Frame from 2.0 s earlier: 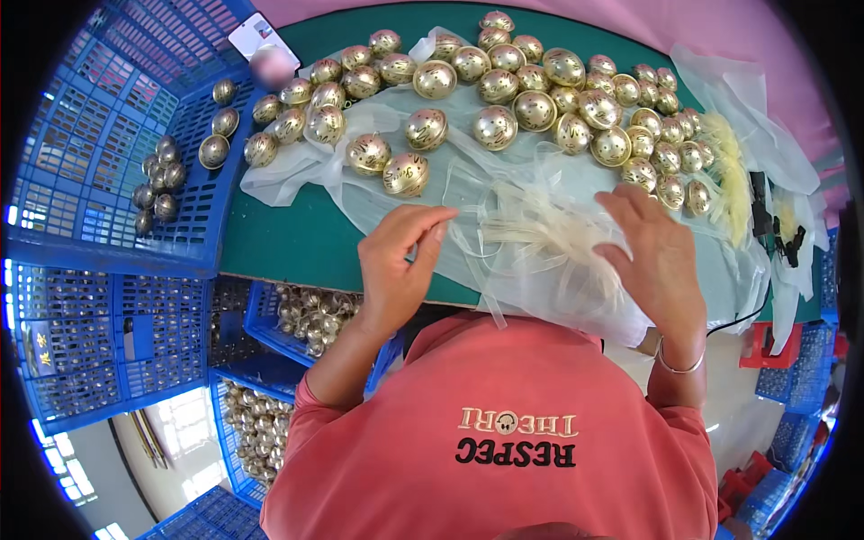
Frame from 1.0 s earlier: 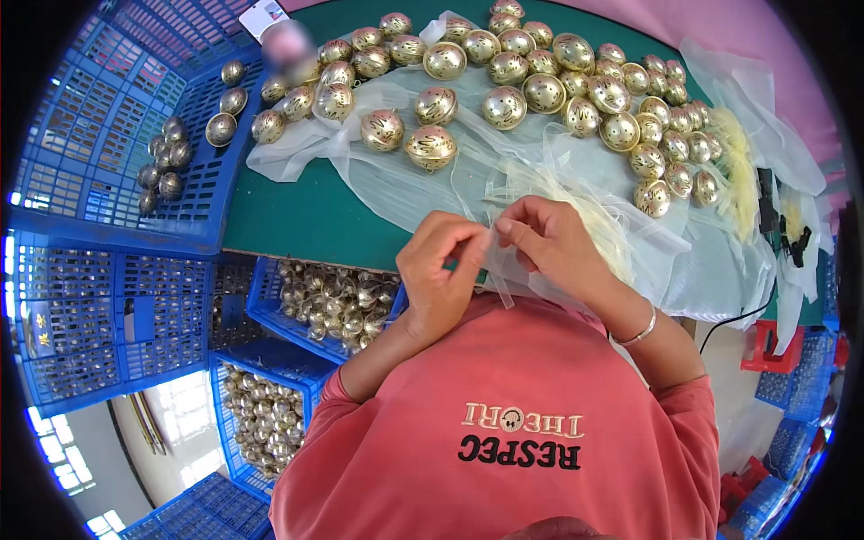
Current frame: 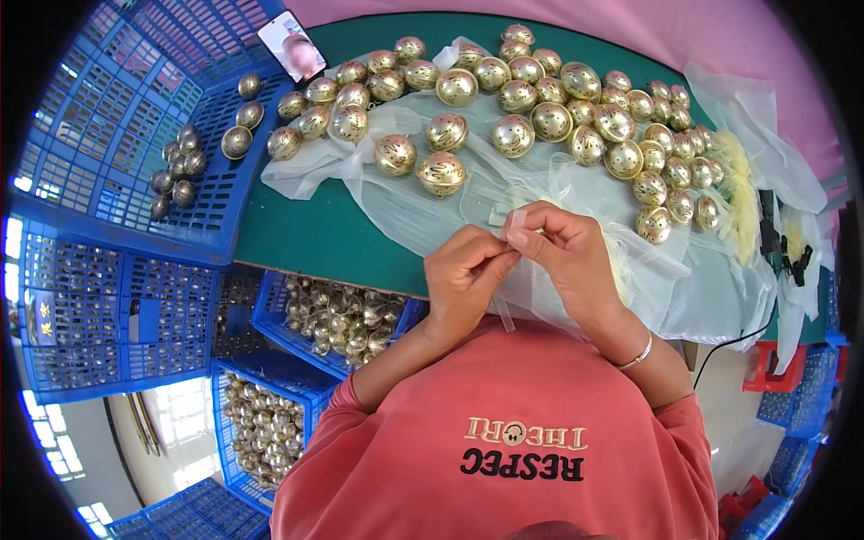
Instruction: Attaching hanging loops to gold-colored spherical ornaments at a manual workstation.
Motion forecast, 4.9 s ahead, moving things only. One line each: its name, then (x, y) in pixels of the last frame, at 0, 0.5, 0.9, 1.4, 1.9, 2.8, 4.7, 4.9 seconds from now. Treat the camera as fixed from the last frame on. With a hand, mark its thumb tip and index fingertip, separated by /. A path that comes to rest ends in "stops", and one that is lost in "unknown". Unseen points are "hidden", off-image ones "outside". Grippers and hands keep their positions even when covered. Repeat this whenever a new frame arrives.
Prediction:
gold perforated ball ornament: (440, 173) (440, 173) (448, 163) (487, 228) (484, 228) (484, 229) (481, 249) (486, 236)
sheer cream ribbon strip: (513, 232) (746, 242) (535, 236) (507, 245) (496, 235) (493, 242) (489, 212) (512, 198)
left hand: (515, 256)/(509, 249) (512, 265)/(518, 252) (447, 188)/(468, 161) (483, 241)/(495, 211) (474, 233)/(492, 203) (480, 241)/(495, 205) (502, 216)/(508, 196) (499, 238)/(500, 201)
right hand: (518, 234)/(510, 236) (816, 184)/(797, 127) (545, 237)/(540, 225) (523, 243)/(526, 244) (512, 235)/(517, 233) (501, 241)/(509, 239) (497, 232)/(490, 230) (500, 214)/(491, 225)

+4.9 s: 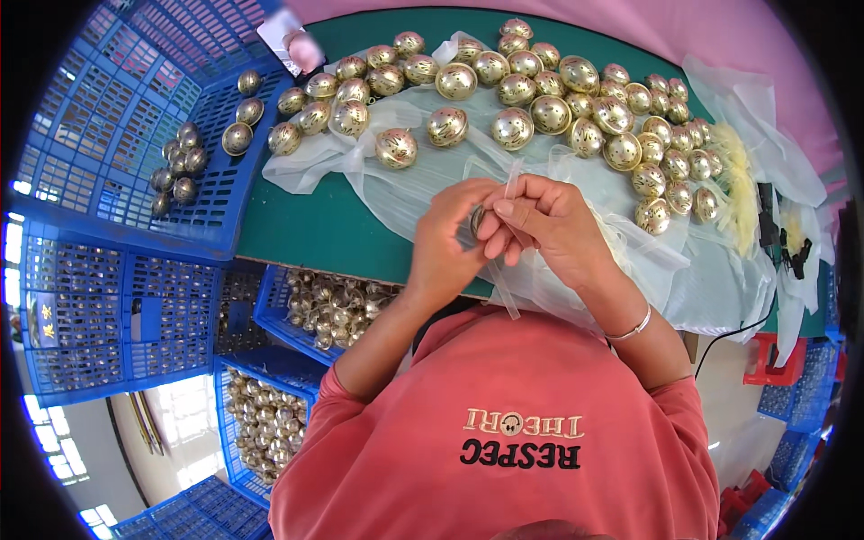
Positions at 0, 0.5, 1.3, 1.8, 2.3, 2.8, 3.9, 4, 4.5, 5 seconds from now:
gold perforated ball ornament: (486, 223) (488, 230) (488, 229) (506, 223) (500, 227) (540, 276) (480, 219) (493, 235) (502, 239) (483, 253)
sheer cream ribbon strip: (510, 186) (494, 194) (519, 170) (549, 171) (542, 185) (570, 181) (472, 200) (474, 206) (499, 221) (483, 217)
left hand: (499, 226)/(499, 189) (504, 209)/(507, 204) (508, 177)/(520, 192) (540, 183)/(542, 183) (529, 196)/(525, 192) (522, 214)/(555, 208) (474, 203)/(474, 198) (475, 209)/(475, 202) (498, 222)/(495, 215) (484, 213)/(484, 214)
right hand: (499, 201)/(491, 213) (506, 188)/(502, 204) (532, 171)/(517, 166) (549, 172)/(554, 168) (564, 173)/(568, 161) (555, 195)/(568, 183) (494, 198)/(499, 190) (500, 196)/(497, 186) (508, 222)/(513, 213) (507, 218)/(503, 200)

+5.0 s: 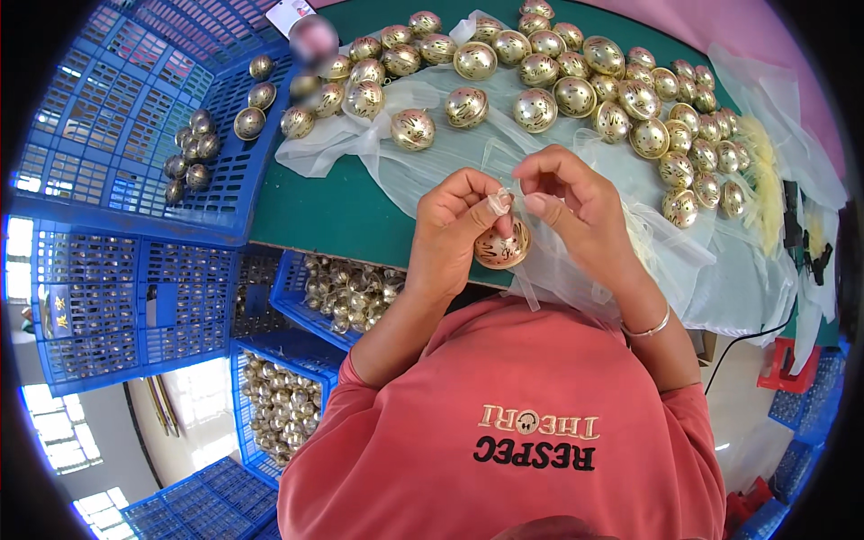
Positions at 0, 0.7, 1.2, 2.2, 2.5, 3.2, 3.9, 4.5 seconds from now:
gold perforated ball ornament: (501, 242) (503, 218) (503, 255) hidden hidden hidden hidden hidden
gold perforated ball ornament: (412, 130) (412, 130) (412, 130) (412, 130) (412, 130) (412, 130) (407, 113) (488, 203)
sheer cream ribbon strip: (501, 201) (530, 181) (528, 203) hidden hidden hidden hidden hidden
sheer cream ribbon strip: (524, 282) (524, 282) (524, 282) (524, 282) (504, 272) (485, 176) (571, 105) (516, 207)
left hand: (503, 197)/(502, 198) (534, 182)/(514, 159) (520, 219)/(532, 197) (459, 309)/(473, 297) (509, 304)/(515, 296) (473, 188)/(470, 169) (409, 123)/(410, 80) (489, 230)/(481, 170)
right hand: (528, 202)/(523, 182) (547, 162)/(537, 170) (560, 144)/(546, 141) (521, 226)/(511, 219) (532, 227)/(520, 218) (477, 192)/(475, 173) (580, 96)/(571, 93) (523, 211)/(526, 211)

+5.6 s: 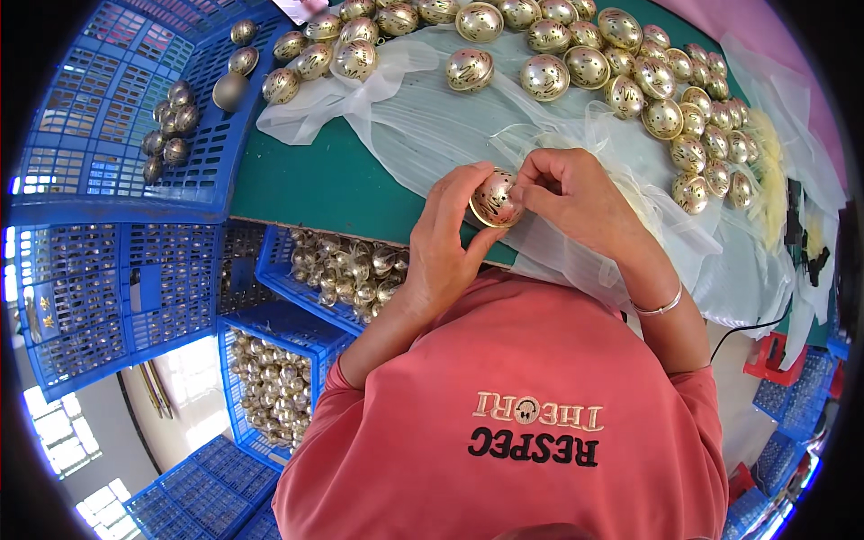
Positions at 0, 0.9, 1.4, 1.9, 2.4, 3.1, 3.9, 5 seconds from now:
gold perforated ball ornament: (497, 198) (499, 199) (498, 193) (512, 180) (504, 193) (514, 196) (523, 197) (498, 205)
sheer cream ribbon strip: (518, 200) (522, 203) (511, 161) (524, 155) (561, 146) (565, 121) (600, 122) (516, 108)
left hand: (500, 226)/(482, 168) (518, 211)/(506, 183) (507, 155)/(506, 148) (520, 182)/(521, 144) (531, 156)/(534, 152) (556, 169)/(559, 168) (594, 147)/(604, 158) (510, 145)/(495, 135)
right hand: (519, 194)/(526, 199) (531, 207)/(538, 196) (541, 190)/(529, 163) (543, 149)/(535, 158) (626, 137)/(597, 124) (566, 119)/(559, 124) (650, 107)/(631, 122) (547, 112)/(559, 102)

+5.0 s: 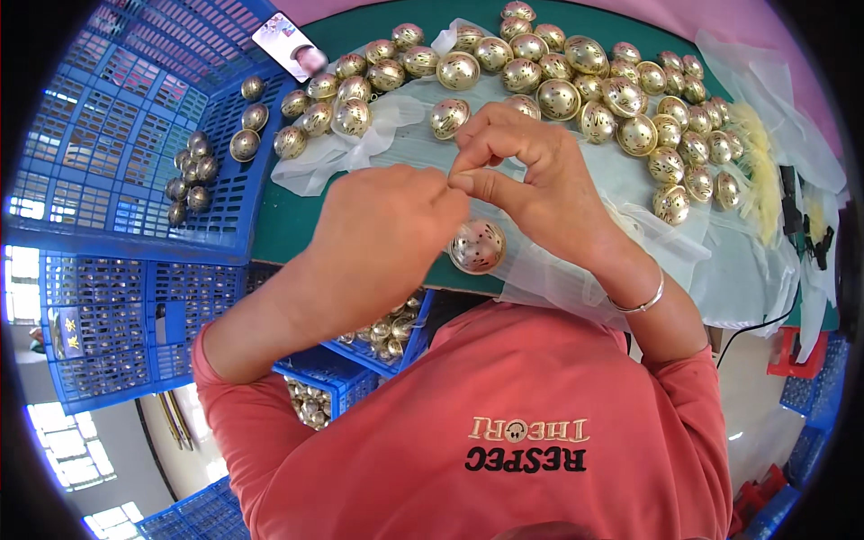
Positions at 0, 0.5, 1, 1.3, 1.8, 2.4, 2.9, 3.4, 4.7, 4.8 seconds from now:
gold perforated ball ornament: (477, 247) (426, 244) (438, 256) (433, 264) (435, 258) (431, 258) (419, 258) (446, 255) (498, 289) (493, 296)
sheer cream ribbon strip: (452, 181) (403, 220) (420, 228) (439, 234) (445, 233) (436, 229) (416, 232) (465, 233) (521, 197) (521, 207)
left hand: (442, 212)/(430, 208) (410, 233)/(406, 220) (424, 236)/(424, 225) (440, 242)/(441, 234) (444, 238)/(445, 234) (435, 230)/(438, 229) (420, 220)/(422, 220) (466, 229)/(462, 222) (499, 247)/(517, 247) (505, 267)/(522, 275)
right hand: (459, 188)/(467, 179) (426, 226)/(431, 221) (436, 235)/(429, 218) (450, 242)/(446, 226) (455, 235)/(459, 229) (448, 232)/(450, 222) (426, 239)/(427, 232) (475, 219)/(473, 209) (526, 161)/(518, 152) (527, 165)/(518, 157)

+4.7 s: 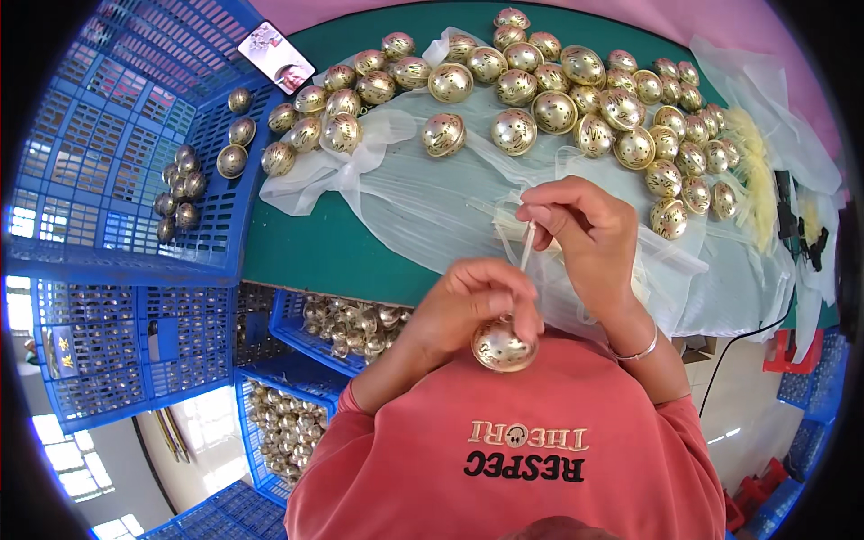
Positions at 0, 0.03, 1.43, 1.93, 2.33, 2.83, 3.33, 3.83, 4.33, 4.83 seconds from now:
gold perforated ball ornament: (443, 135) (443, 135) (443, 135) (442, 130) (469, 207) (467, 219) (467, 222) (466, 223) stops
sheer cream ribbon strip: hidden hidden hidden (497, 223) (518, 204) (497, 216) (488, 220) (477, 221) stops
left hand: (504, 300)/(523, 300) (510, 320)/(527, 327) (453, 176)/(455, 150) (440, 148)/(456, 102) (462, 208)/(471, 170) (464, 226)/(460, 185) (460, 231)/(455, 193) (462, 231)/(456, 196) (460, 222)/(458, 204) (451, 226)/(452, 206)
right hand: (534, 204)/(525, 194) (534, 208)/(525, 200) (521, 196)/(525, 191) (495, 202)/(501, 196) (531, 201)/(533, 201) (511, 215)/(515, 219) (488, 207)/(493, 212) (480, 215)/(488, 215) (481, 224)/(487, 220) (482, 223)/(487, 220)

